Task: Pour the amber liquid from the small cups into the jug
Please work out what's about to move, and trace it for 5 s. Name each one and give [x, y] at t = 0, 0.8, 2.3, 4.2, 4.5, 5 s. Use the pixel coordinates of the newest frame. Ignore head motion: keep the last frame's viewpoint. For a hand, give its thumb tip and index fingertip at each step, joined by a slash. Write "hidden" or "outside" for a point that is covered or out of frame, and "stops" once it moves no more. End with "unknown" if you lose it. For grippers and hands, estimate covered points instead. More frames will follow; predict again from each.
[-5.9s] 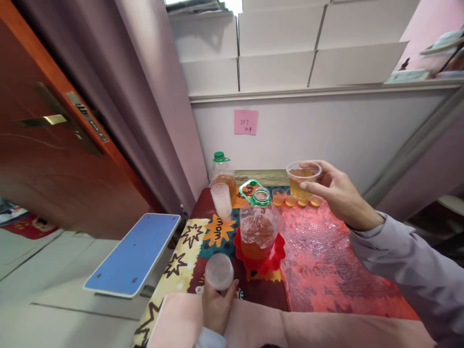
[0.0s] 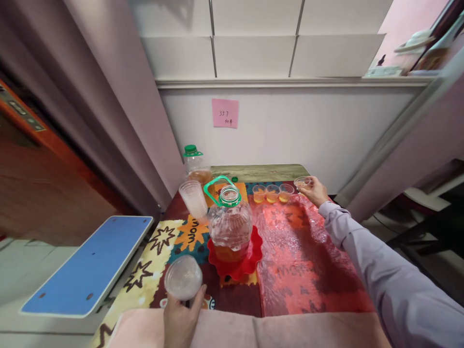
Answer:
stack of clear plastic cups: [183, 280] [184, 281] [212, 295] [186, 280] stops
small clear plastic cup: hidden [295, 187] [224, 296] hidden hidden hidden
small clear plastic cup: [286, 193] [286, 193] [286, 193] [297, 189] [277, 182] [251, 181]
left hand: [204, 284]/[191, 287] [205, 285]/[193, 288] [218, 308]/[203, 290] [207, 287]/[191, 286] stops

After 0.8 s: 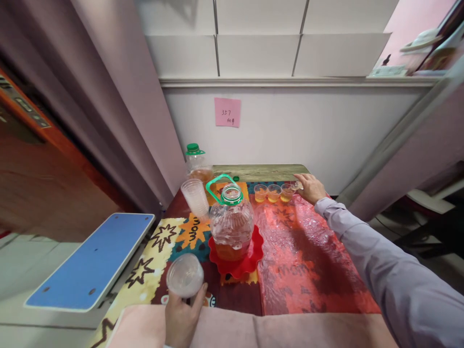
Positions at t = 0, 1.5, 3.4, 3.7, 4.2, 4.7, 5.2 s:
stack of clear plastic cups: [185, 278] [213, 293] [187, 277] stops
small clear plastic cup: [297, 187] [225, 293] hidden hidden hidden hidden hidden
small clear plastic cup: [286, 194] [286, 194] [298, 189] [279, 181] [253, 179] stops
left hand: [206, 283]/[193, 285] [219, 306]/[204, 287] [208, 285]/[192, 283] [206, 286]/[189, 280] [205, 286]/[190, 281] [204, 287]/[190, 284] [205, 288]/[189, 280]
right hand: [299, 188]/[294, 176] [226, 312]/[228, 271] [291, 187]/[299, 182] [274, 179]/[275, 168] [245, 194]/[246, 170] [245, 196]/[245, 169] [249, 191]/[243, 166]

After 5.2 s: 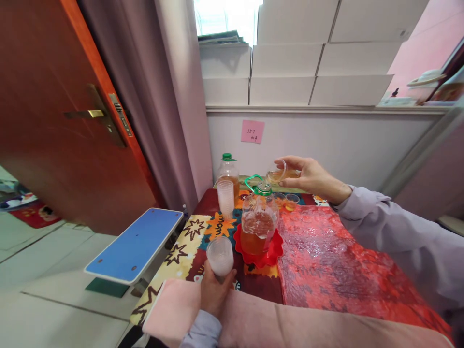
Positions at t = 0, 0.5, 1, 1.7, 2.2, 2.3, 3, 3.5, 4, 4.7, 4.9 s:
stack of clear plastic cups: [220, 258] [219, 257] [220, 256] [223, 255] [225, 256] [229, 259] [238, 268] [218, 254] stops
small clear plastic cup: [280, 173] [281, 174] [279, 173] [273, 174] [277, 170] [300, 185] [245, 263] hidden hidden hidden hidden
left hand: [232, 268]/[218, 262] [233, 269]/[217, 261] [231, 269]/[218, 263] [232, 268]/[220, 261] [232, 271]/[220, 261] [234, 273]/[222, 260] [242, 279]/[228, 262] [233, 264]/[216, 263] [234, 264]/[218, 264] stops
right hand: [279, 183]/[273, 165] [281, 182]/[272, 164] [280, 181]/[269, 163] [279, 180]/[263, 164] [280, 179]/[271, 157] [284, 195]/[296, 160] [246, 276]/[248, 241] [302, 206]/[308, 197] [287, 200]/[295, 196] [289, 197]/[290, 187] [289, 197]/[288, 187]

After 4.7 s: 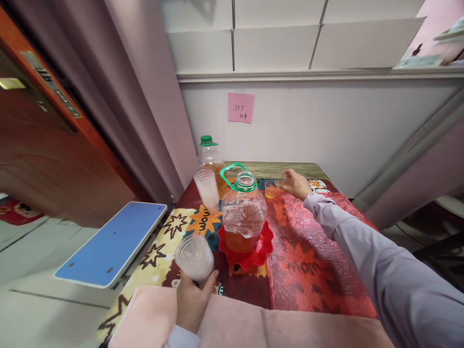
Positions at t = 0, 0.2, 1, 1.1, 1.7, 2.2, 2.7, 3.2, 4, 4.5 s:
stack of clear plastic cups: [195, 259] [195, 259] [196, 259] [196, 260] [225, 269] [211, 261] [199, 212] stops
small clear plastic cup: [280, 183] [279, 183] [280, 180] [282, 180] [263, 271] hidden hidden hidden hidden hidden
small clear plastic cup: [270, 190] [270, 190] [270, 190] [270, 190] [270, 190] [270, 190] [270, 190] [272, 190] [276, 159] [266, 158]
left hand: [215, 269]/[199, 271] [215, 270]/[199, 271] [214, 270]/[200, 268] [214, 270]/[199, 267] [222, 283]/[209, 265] [216, 276]/[203, 264] [211, 224]/[199, 221] [212, 229]/[197, 223] [212, 230]/[195, 220] [211, 230]/[195, 217]
right hand: [281, 186]/[283, 175] [282, 186]/[281, 174] [281, 182]/[271, 175] [281, 183]/[274, 173] [259, 288]/[276, 238] [233, 310]/[244, 257] [297, 257]/[298, 231] [268, 194]/[278, 184] [269, 162]/[275, 154] [257, 173]/[259, 152]

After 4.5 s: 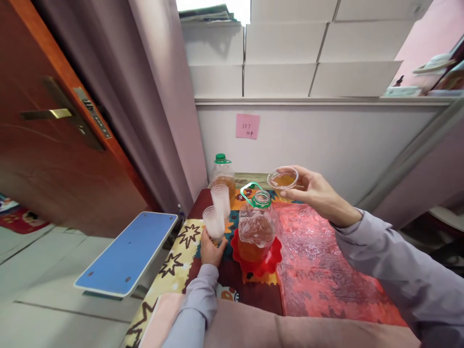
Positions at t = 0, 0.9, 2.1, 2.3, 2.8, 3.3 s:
small clear plastic cup: [283, 182] [283, 183] [279, 182] [278, 182] [276, 183] [271, 183]
right hand: [278, 194]/[276, 175] [280, 193]/[273, 172] [282, 190]/[267, 170] [282, 190]/[265, 169] [281, 189]/[263, 170] [277, 187]/[259, 171]

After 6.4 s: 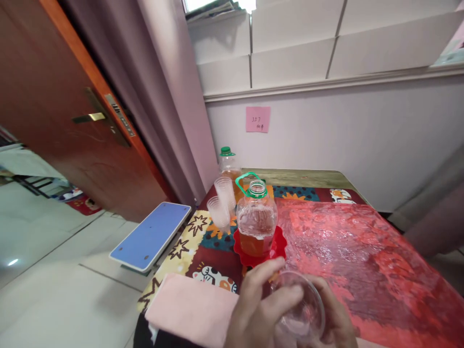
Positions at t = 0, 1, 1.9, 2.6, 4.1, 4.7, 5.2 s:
small clear plastic cup: [296, 307] [212, 199] hidden hidden hidden hidden hidden
clear open jug with green handle: [256, 221] [256, 221] [256, 221] [257, 219] [256, 218] [258, 234] [263, 228]
right hand: [296, 335]/[294, 281] [301, 320]/[294, 292] [296, 308]/[290, 290] [257, 244]/[270, 215] [257, 248]/[269, 220] [290, 244]/[289, 234] unknown

